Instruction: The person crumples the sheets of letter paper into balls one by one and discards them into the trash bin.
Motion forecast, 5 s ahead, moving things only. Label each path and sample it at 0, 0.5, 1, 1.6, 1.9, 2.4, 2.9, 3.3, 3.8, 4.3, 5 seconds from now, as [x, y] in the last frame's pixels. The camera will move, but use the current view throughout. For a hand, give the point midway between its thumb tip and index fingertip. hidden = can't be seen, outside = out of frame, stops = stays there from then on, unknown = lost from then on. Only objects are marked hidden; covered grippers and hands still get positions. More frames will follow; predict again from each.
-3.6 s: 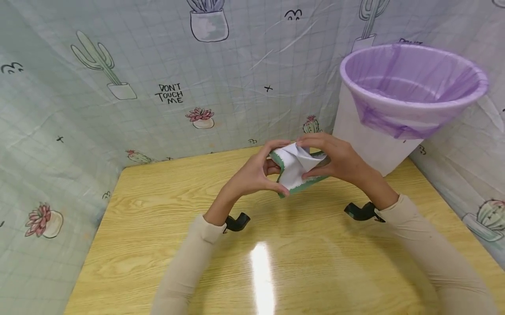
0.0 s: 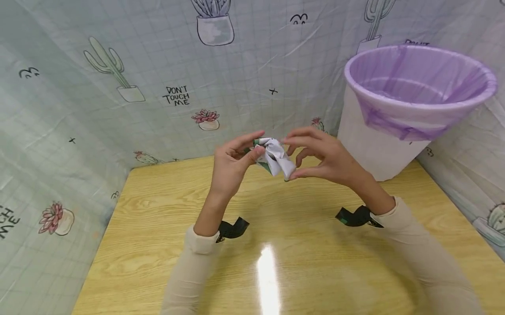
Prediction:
white letter paper with green border: [274, 156] [282, 153] [276, 147] [278, 153] [276, 161] [273, 153] [268, 154] [259, 137] [263, 142] [271, 146] [263, 139]
left hand: [261, 141] [276, 150] [271, 147] [266, 155] [268, 162] [265, 149] [260, 150] [252, 135] [262, 141] [272, 151] [264, 142]
right hand: [287, 163] [282, 151] [276, 144] [276, 148] [273, 158] [272, 143] [280, 155] [262, 141] [261, 137] [264, 147] [267, 134]

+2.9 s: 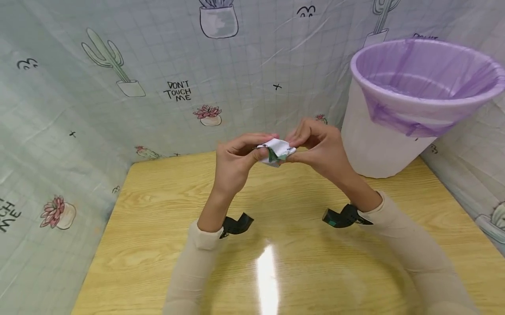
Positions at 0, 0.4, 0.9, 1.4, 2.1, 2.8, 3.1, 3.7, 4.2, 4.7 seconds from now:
white letter paper with green border: [275, 151] [266, 135] [270, 139] [278, 144] [270, 137] [273, 147] [281, 142] [290, 126] [267, 123] [274, 153]
left hand: [268, 147] [259, 132] [268, 138] [279, 149] [272, 140] [273, 146] [270, 150] [285, 145] [266, 128] [262, 145]
right hand: [287, 152] [269, 138] [267, 134] [271, 145] [275, 131] [275, 142] [284, 138] [289, 127] [274, 133] [272, 153]

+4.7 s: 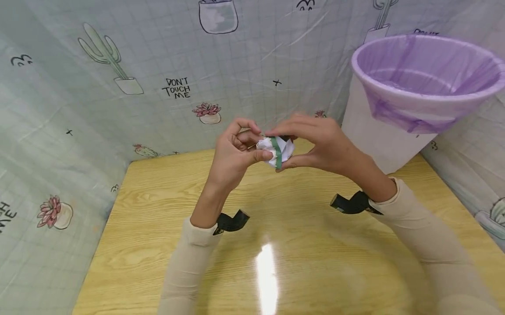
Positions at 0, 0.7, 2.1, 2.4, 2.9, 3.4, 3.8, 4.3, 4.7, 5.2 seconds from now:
white letter paper with green border: [275, 151] [268, 137] [277, 166] [278, 163] [279, 133] [279, 141] [269, 134] [266, 142] [269, 149] [275, 143]
left hand: [263, 142] [275, 135] [273, 157] [271, 157] [267, 135] [271, 138] [276, 131] [269, 148] [269, 155] [268, 144]
right hand: [273, 151] [269, 143] [282, 167] [284, 167] [269, 135] [266, 140] [262, 132] [266, 146] [268, 154] [278, 141]

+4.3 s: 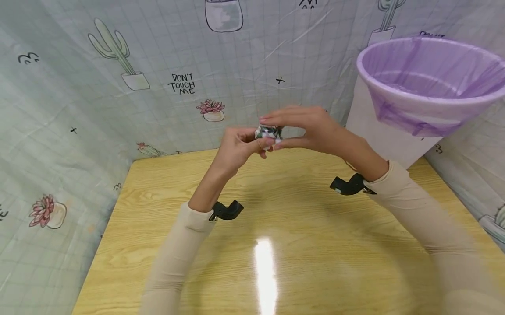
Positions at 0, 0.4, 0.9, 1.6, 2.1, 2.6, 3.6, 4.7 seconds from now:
white letter paper with green border: [268, 135] [271, 140] [277, 132] [272, 132] [276, 128] [284, 126] [296, 112] [312, 104]
left hand: [272, 141] [271, 147] [270, 132] [273, 132] [276, 123] [286, 125] [296, 112] [316, 105]
right hand: [268, 138] [270, 146] [280, 130] [278, 135] [276, 124] [288, 122] [334, 116] unknown

